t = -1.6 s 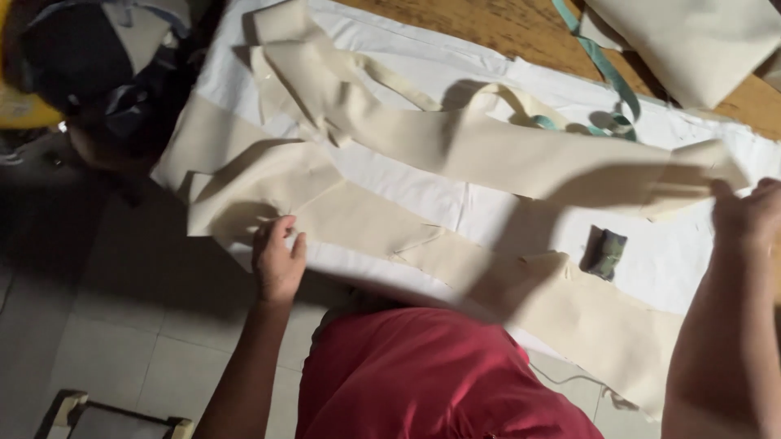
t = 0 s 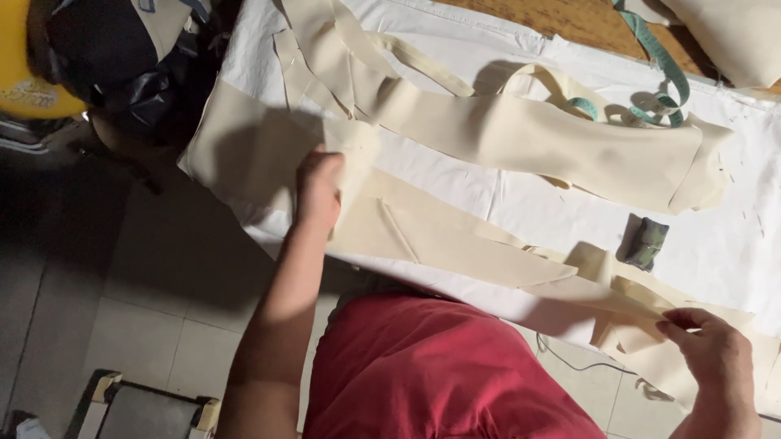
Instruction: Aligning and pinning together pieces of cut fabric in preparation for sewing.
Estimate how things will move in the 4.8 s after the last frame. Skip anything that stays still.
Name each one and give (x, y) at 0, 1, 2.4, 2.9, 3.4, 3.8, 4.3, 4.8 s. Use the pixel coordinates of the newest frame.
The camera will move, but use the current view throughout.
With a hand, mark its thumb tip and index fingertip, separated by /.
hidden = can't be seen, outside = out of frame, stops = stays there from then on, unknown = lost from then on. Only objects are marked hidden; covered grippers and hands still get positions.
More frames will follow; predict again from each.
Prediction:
long cream fabric strip: (470, 250) (391, 212) (449, 237) (524, 73) (532, 108) (548, 111) stops
long cream fabric strip: (635, 323) (635, 323) (635, 323) (635, 323) (635, 323) (692, 334) (759, 354) (645, 305)
left hand: (341, 159)/(334, 162) (164, 101)/(149, 80) unknown
right hand: (660, 326)/(665, 317) (657, 312)/(659, 303) outside outside (773, 271)/outside (755, 317)/outside outside (593, 357)/(596, 342)

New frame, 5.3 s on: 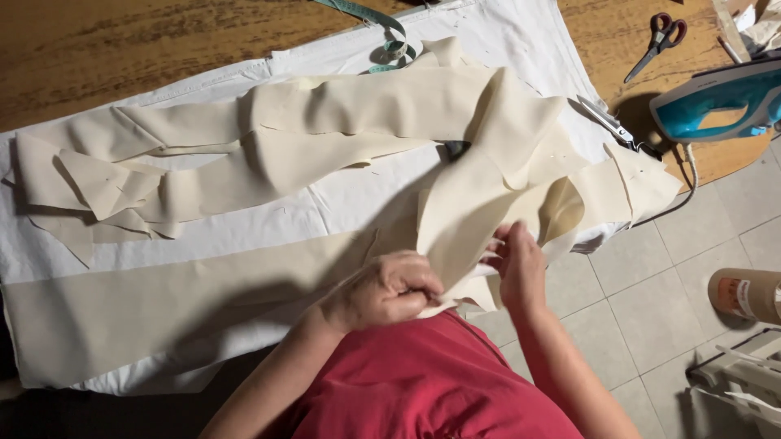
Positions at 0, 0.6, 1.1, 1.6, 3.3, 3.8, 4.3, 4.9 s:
long cream fabric strip: (470, 226) (389, 236) (337, 239) (295, 246) (165, 268) (152, 254) (275, 246) (364, 243)
left hand: (430, 305)/(441, 307) (201, 318)/(221, 308) (197, 302)/(206, 293) (188, 287)/(181, 283) outside unknown
right hand: (519, 227)/(490, 244) (539, 161)/(541, 166) (490, 192)/(498, 191) (427, 207)/(444, 202) (430, 237)/(438, 225) (433, 213)/(443, 202) (503, 217)/(515, 212) (500, 232)/(500, 229)

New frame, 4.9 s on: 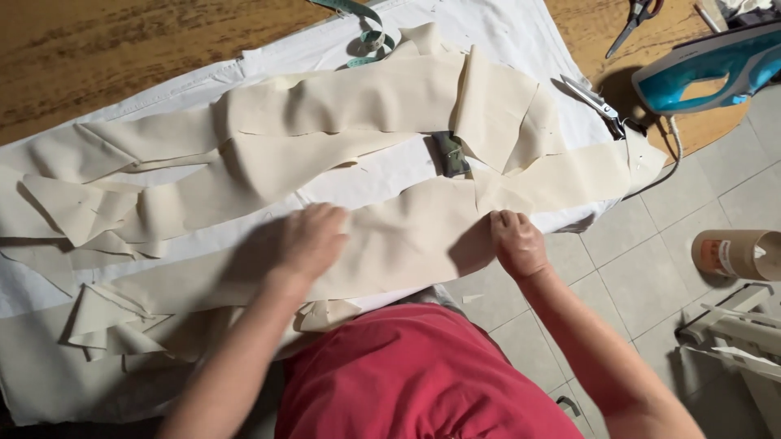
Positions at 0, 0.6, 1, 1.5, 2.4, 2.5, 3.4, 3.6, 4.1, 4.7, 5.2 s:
long cream fabric strip: (366, 250) (388, 247) (386, 245) (366, 247) (336, 268) (335, 271) (333, 263) (194, 237) (283, 262) (351, 250) (340, 251)
left hand: (339, 237)/(340, 220) (387, 228)/(382, 200) (373, 235)/(370, 207) (231, 265)/(215, 240) (105, 320)/(92, 303) (98, 325)/(97, 305) (84, 387)/(78, 346) outside outside (189, 286)/(198, 270) (451, 267)/(456, 223)
right hand: (498, 221)/(498, 219) (493, 226)/(495, 219) (555, 217)/(548, 218) (545, 219)/(549, 219) (482, 200)/(488, 185) (491, 200)/(496, 188) unknown

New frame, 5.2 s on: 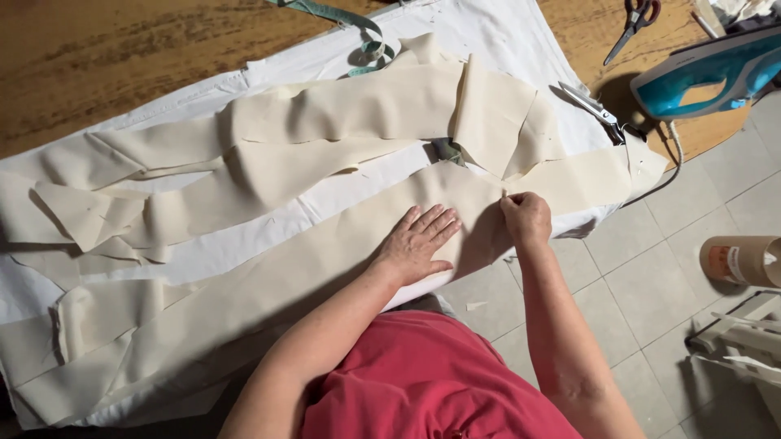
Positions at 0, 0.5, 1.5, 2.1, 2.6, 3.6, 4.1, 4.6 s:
long cream fabric strip: (342, 250) (351, 240) (425, 239) (423, 240) (440, 243) stops
left hand: (452, 266)/(456, 222) (463, 248)/(469, 201) (453, 178)/(445, 172) (451, 178)/(444, 171) (479, 203)/(493, 170) (477, 201)/(483, 186) (481, 197)/(486, 195) (472, 210)/(484, 204)
right hand: (504, 201)/(507, 200) (560, 216)/(567, 212) (503, 199)/(517, 196) (502, 195)/(517, 195) (540, 217)/(549, 220) (501, 199)/(499, 202) stops

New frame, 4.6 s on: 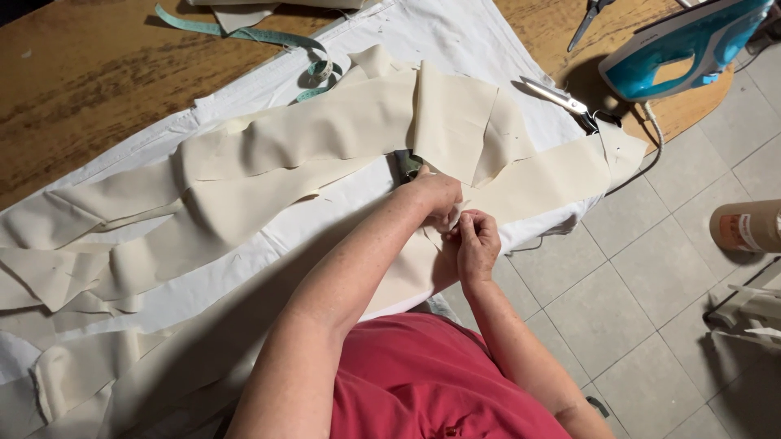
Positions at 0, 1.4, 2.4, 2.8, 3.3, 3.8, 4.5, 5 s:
long cream fabric strip: (409, 268) (348, 350) (417, 222) (312, 324) (252, 379) outside (118, 428) (125, 427)
small cream fabric piece: hidden hidden (268, 353) (290, 334) (258, 351) (257, 348) (256, 343) (243, 340)
left hand: (441, 226)/(454, 218) (318, 331)/(314, 290) (239, 305)/(236, 294) (288, 327)/(260, 329) (237, 343)/(233, 338) (239, 355)/(250, 354) (238, 336)/(232, 348) (232, 331)/(225, 319)
right hand: (465, 213)/(462, 218) (337, 304)/(328, 285) (565, 119)/(560, 110) (335, 294)/(320, 287) (322, 293)/(313, 282) (221, 342)/(217, 336) (342, 199)/(338, 200) (428, 158)/(426, 161)

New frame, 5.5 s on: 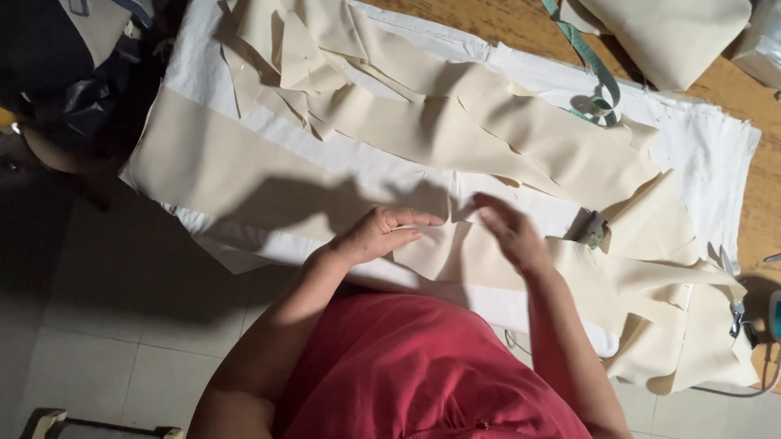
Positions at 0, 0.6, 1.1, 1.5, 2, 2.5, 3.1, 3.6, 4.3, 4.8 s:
long cream fabric strip: (574, 268) (479, 279) stops
small cream fabric piece: (423, 248) (412, 213) (464, 192) (481, 226) (479, 224) (415, 268) (383, 251) (379, 251) (378, 247) (388, 241)
left hand: (420, 235)/(439, 220) (407, 241)/(401, 218) (424, 286)/(422, 257) (424, 276)/(424, 260) (428, 257)/(429, 260) (343, 241)/(342, 207) (367, 258)/(363, 256) (365, 262)/(363, 266) (365, 262)/(358, 265) (364, 236)/(353, 221)
right hand: (478, 204)/(475, 193) (432, 190)/(434, 188) (520, 193)/(523, 192) (531, 213)/(534, 213) (527, 216)/(530, 216) (429, 270)/(427, 258) (406, 219)/(410, 214) (402, 215)/(410, 213) (394, 213)/(412, 212) (543, 277)/(549, 279)

